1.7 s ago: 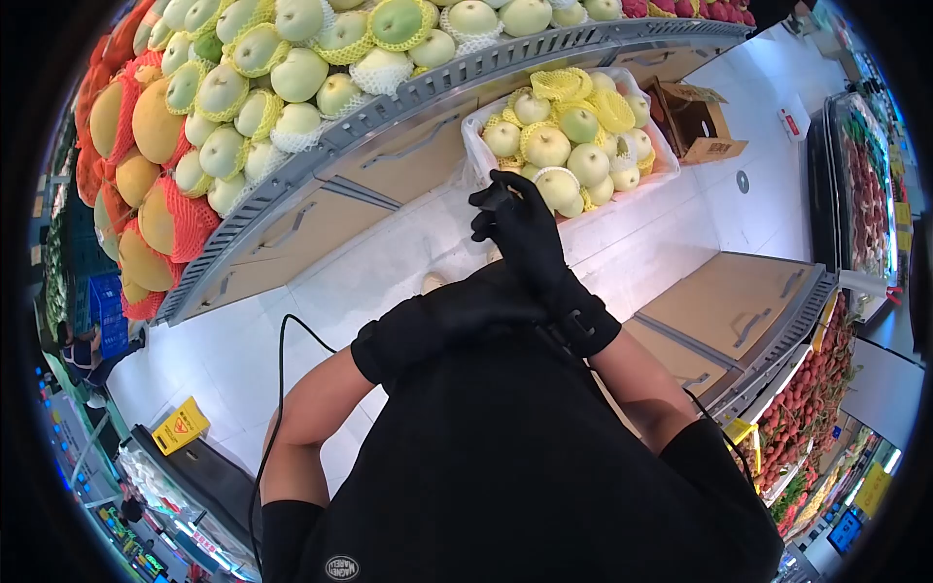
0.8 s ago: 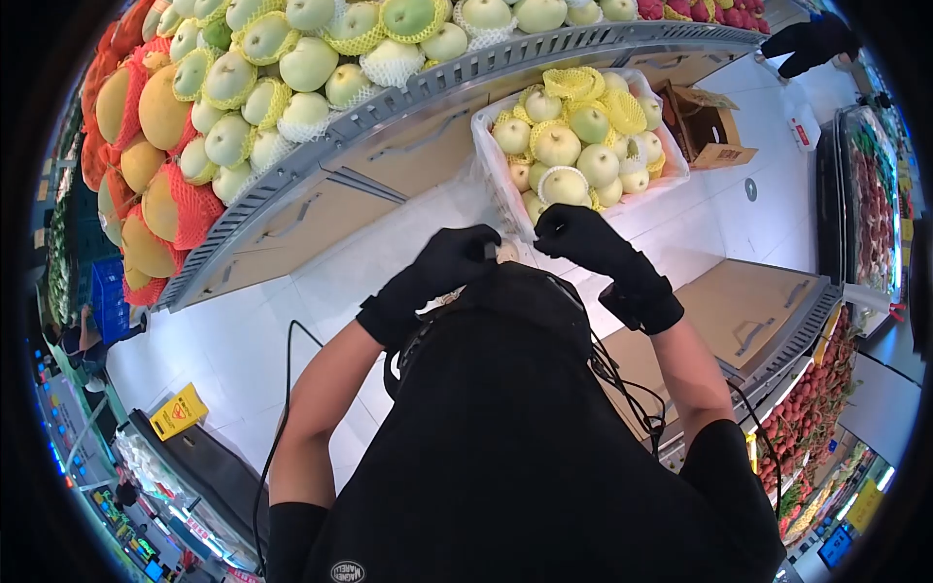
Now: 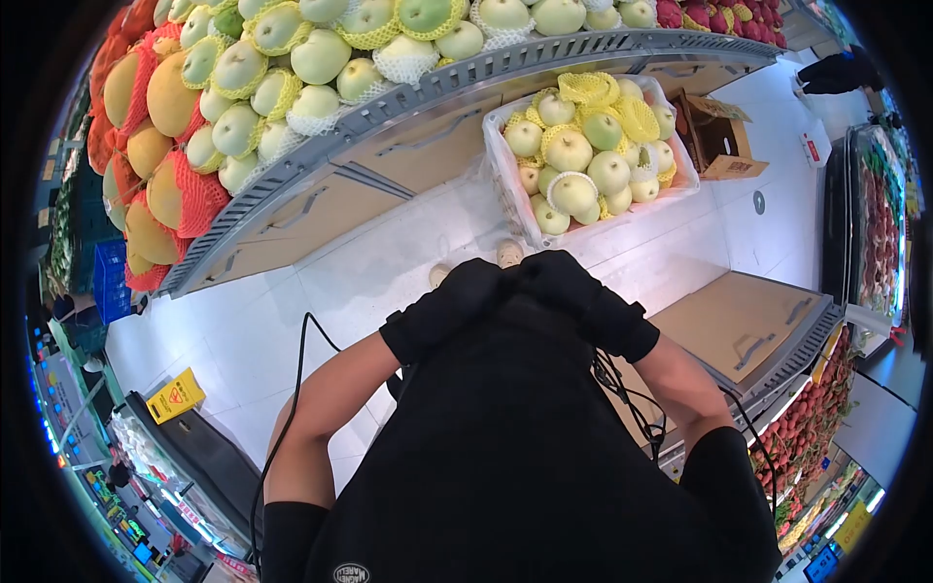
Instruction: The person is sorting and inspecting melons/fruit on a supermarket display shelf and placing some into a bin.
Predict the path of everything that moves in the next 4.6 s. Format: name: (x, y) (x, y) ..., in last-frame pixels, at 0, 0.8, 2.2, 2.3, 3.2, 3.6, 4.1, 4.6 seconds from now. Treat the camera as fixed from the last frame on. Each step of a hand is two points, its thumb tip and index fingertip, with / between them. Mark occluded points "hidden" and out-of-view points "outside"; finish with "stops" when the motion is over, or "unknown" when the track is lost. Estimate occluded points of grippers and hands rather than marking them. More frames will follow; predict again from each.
left hand: (514, 285)/(504, 292) (472, 302)/(472, 292) (521, 294)/(534, 282) (525, 292)/(536, 283) (450, 307)/(456, 301) (431, 325)/(444, 313) (354, 159)/(368, 168) (211, 203)/(220, 223)
right hand: (517, 284)/(522, 282) (512, 299)/(491, 292) (581, 287)/(587, 285) (599, 297)/(603, 298) (569, 369)/(571, 369) (531, 391)/(540, 390) (540, 208)/(554, 215) (487, 74)/(505, 85)

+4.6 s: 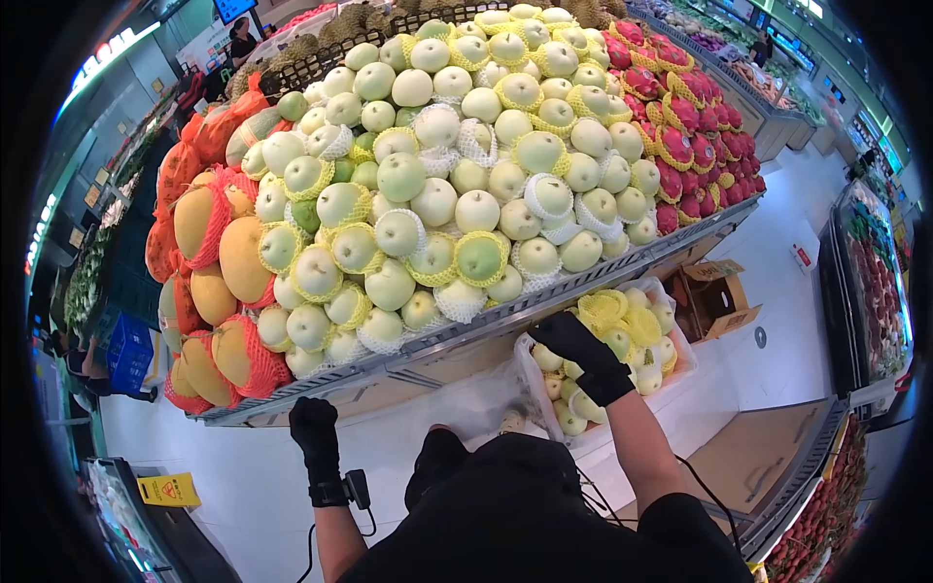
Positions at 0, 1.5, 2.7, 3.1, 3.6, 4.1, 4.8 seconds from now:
left hand: (302, 402)/(308, 419) (286, 205)/(282, 193) (449, 336)/(456, 311) (434, 338)/(443, 314) (297, 276)/(305, 256) (252, 270)/(259, 287) (307, 298)/(280, 240)
right hand: (530, 332)/(542, 337) (310, 311)/(326, 309) (391, 210)/(396, 185) (363, 243)/(364, 224) (377, 244)/(394, 230) (388, 270)/(391, 286) (372, 296)/(398, 232)

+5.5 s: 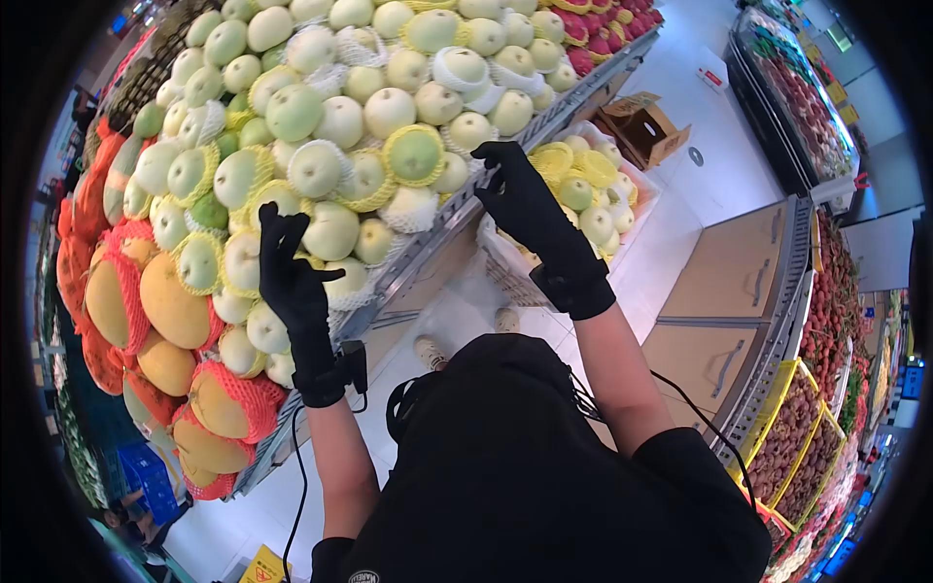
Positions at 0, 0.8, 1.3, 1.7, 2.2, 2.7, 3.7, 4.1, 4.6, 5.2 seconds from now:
pale green melon: (595, 224) (595, 224) (595, 224) (595, 224) (594, 220) (601, 220) (532, 199) (436, 221) (355, 260) (334, 244)
left hand: (311, 256)/(293, 215) (528, 218)/(525, 195) (530, 231)/(526, 237) (535, 228)/(530, 206) (534, 224)/(532, 210) (530, 219)/(529, 205) (502, 204)/(512, 188) (392, 231)/(430, 201) (303, 300)/(345, 244) (321, 272)/(315, 231)
right hand: (485, 200)/(479, 154) (633, 223)/(640, 205) (629, 243)/(629, 235) (603, 236)/(619, 207) (589, 229)/(604, 203) (596, 232)/(618, 202) (542, 234)/(552, 155) (461, 274)/(461, 174) (361, 302)/(365, 215) (359, 287)/(351, 197)

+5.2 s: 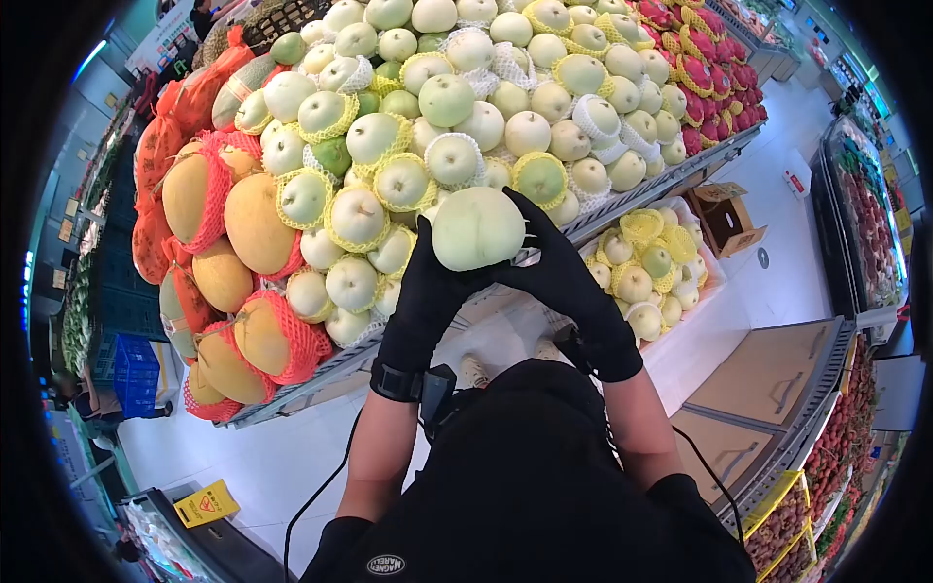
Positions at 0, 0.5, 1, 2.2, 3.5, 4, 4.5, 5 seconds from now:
pale green melon: (478, 229) (528, 211) (532, 205) (529, 201) (544, 205) (559, 212) (573, 223) (559, 222)
left hand: (478, 246)/(475, 210) (529, 239)/(505, 203) (549, 245)/(517, 201) (534, 237)/(495, 171) (558, 262)/(524, 196) (589, 262)/(549, 196) (540, 231)/(549, 211) (526, 233)/(538, 207)
right hand: (493, 273)/(509, 195) (529, 245)/(548, 174) (553, 252)/(563, 169) (566, 220)/(562, 171) (582, 234)/(592, 180) (576, 244)/(592, 178) (581, 258)/(594, 182) (580, 261)/(592, 184)

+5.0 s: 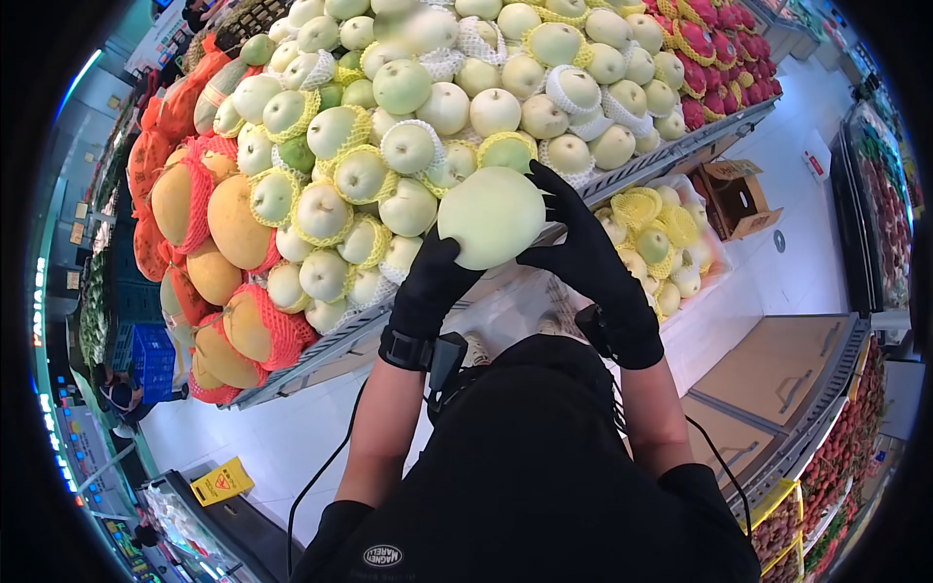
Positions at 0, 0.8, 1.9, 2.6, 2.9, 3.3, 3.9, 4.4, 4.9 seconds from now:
pale green melon: (491, 217) (533, 200) (528, 225) (480, 238) (494, 228) (505, 228) (543, 248) (520, 260) (480, 256)
yellow foam net sleeve: (633, 207) (633, 207) (633, 207) (633, 207) (633, 207) (633, 207) (633, 207) (633, 207) (629, 188)
left hand: (441, 236)/(477, 200) (515, 238)/(514, 216) (502, 237)/(521, 211) (501, 262)/(481, 242) (511, 247)/(490, 225) (511, 242)/(495, 223) (550, 288)/(525, 223) (526, 297)/(500, 238) (492, 289)/(471, 244)
right hand: (515, 261)/(532, 172) (531, 230)/(561, 160) (626, 237)/(625, 240) (678, 224)/(677, 232) (688, 235)/(685, 240) (710, 271)/(709, 270) (700, 251)/(708, 249) (646, 208)/(661, 206) (647, 183)/(653, 180)

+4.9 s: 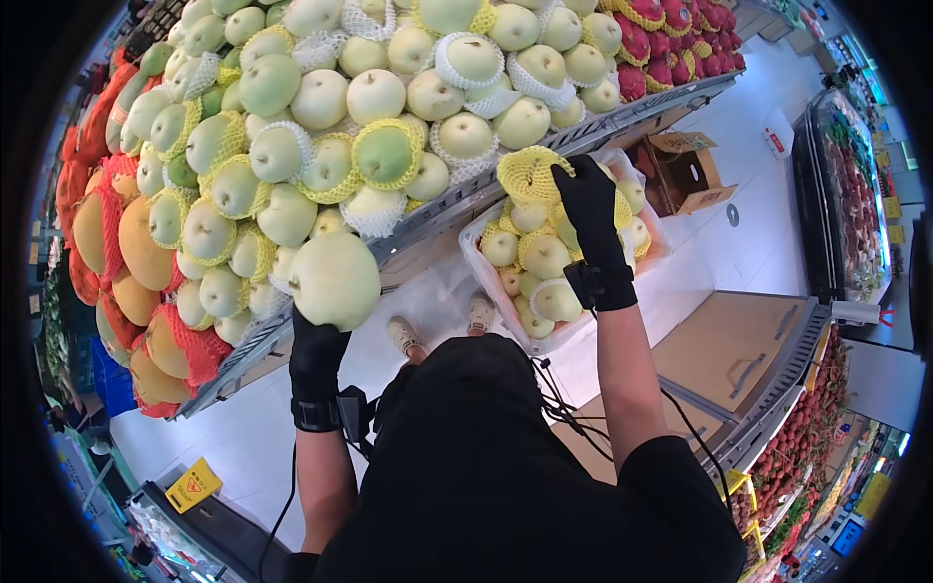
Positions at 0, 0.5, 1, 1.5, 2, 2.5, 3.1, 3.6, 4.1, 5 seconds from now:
pale green melon: (334, 280) (280, 304) (228, 322) (221, 269) (278, 198) (263, 194) (266, 185) (271, 189) (269, 186) (227, 230)
yellow foam net sleeve: (532, 175) (324, 225) (225, 271) (235, 219) (263, 245) (246, 235) (233, 184) (236, 188) (235, 200) (225, 181)
left hand: (347, 318)/(327, 265) (279, 347)/(272, 270) (230, 361)/(224, 284) (211, 296)/(206, 244) (198, 246)/(213, 223) (231, 252)/(220, 222) (230, 229)/(231, 212) (233, 240)/(217, 211) (218, 235)/(219, 206) (192, 262)/(227, 214)
right hand: (556, 168)/(566, 164) (332, 206)/(346, 190) (227, 268)/(231, 253) (241, 243)/(246, 199) (286, 223)/(293, 178) (268, 223)/(281, 150) (271, 234)/(286, 151) (264, 236)/(292, 143) (261, 240)/(289, 141) (248, 210)/(264, 171)

